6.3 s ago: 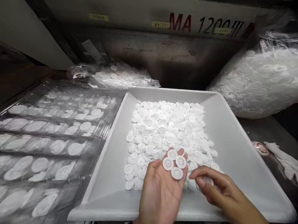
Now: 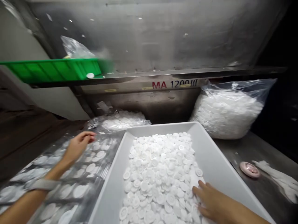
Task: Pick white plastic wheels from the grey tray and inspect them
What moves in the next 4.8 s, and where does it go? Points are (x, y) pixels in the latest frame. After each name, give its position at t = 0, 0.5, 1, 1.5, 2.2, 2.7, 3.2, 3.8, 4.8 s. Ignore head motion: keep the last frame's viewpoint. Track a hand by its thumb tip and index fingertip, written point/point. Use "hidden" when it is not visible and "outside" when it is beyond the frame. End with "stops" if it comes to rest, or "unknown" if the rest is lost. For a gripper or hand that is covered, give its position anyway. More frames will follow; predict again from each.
handful of white plastic wheels: hidden (214, 212) (180, 200) (166, 203) (168, 208) (169, 201) (170, 202) stops
right hand: (205, 210)/(195, 194) (214, 216)/(209, 218) (175, 204)/(164, 188) (169, 202)/(160, 184) (174, 200)/(164, 187) (175, 199)/(169, 189) (174, 187)/(168, 178) (182, 195)/(178, 197) (184, 195)/(179, 195)

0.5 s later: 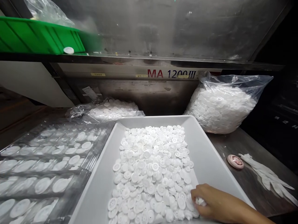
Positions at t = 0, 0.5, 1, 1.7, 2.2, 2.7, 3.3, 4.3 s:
handful of white plastic wheels: (200, 201) (170, 195) (155, 196) (157, 201) (159, 195) (159, 196) stops
right hand: (200, 205)/(195, 206) (165, 198)/(154, 183) (158, 196)/(150, 178) (164, 194)/(154, 181) (164, 193)/(160, 183) (164, 181)/(158, 172) (172, 189)/(168, 191) (174, 189)/(169, 189)

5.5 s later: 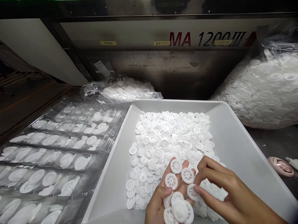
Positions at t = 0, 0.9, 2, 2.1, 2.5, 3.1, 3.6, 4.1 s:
handful of white plastic wheels: (179, 194) (191, 201) (186, 203) (188, 204) (183, 200) (183, 197) (178, 195) (175, 190)
left hand: (171, 185)/(176, 164) (184, 189)/(194, 166) (179, 185)/(182, 163) (183, 188)/(185, 165) (176, 184)/(180, 164) (177, 184)/(177, 162) (173, 182)/(174, 162) (170, 181)/(175, 167)
right hand: (199, 187)/(198, 196) (190, 166)/(193, 168) (197, 185)/(190, 169) (197, 184)/(189, 171) (199, 204)/(195, 191) (198, 169)/(197, 171) (195, 210)/(185, 208) (199, 199)/(192, 202)

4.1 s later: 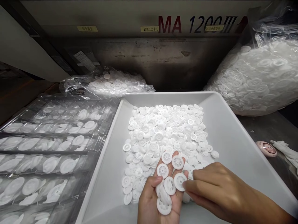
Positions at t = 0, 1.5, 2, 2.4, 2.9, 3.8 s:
left hand: (165, 174)/(168, 160) (165, 179)/(169, 154) (166, 181)/(170, 153) (167, 178)/(170, 153) (167, 182)/(169, 151) unknown
right hand: (193, 189)/(186, 193) (198, 209)/(187, 192) (191, 203)/(180, 183) (189, 191)/(181, 172) outside/(183, 198) outside/(183, 194)

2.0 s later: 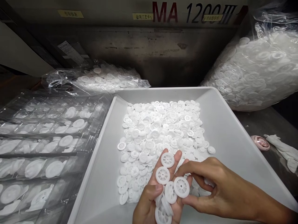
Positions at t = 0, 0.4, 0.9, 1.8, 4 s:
right hand: (188, 202)/(176, 184) (186, 191)/(178, 171) outside/(179, 198) outside/(180, 194) (189, 209)/(180, 207)

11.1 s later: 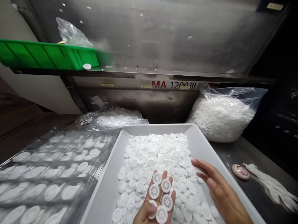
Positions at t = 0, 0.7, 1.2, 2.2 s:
left hand: (157, 204)/(154, 176) (158, 202)/(160, 175) (156, 202)/(155, 176) (164, 207)/(157, 178)
right hand: (210, 174)/(199, 160) (161, 214)/(171, 176) (172, 205)/(174, 177) (168, 207)/(166, 209)

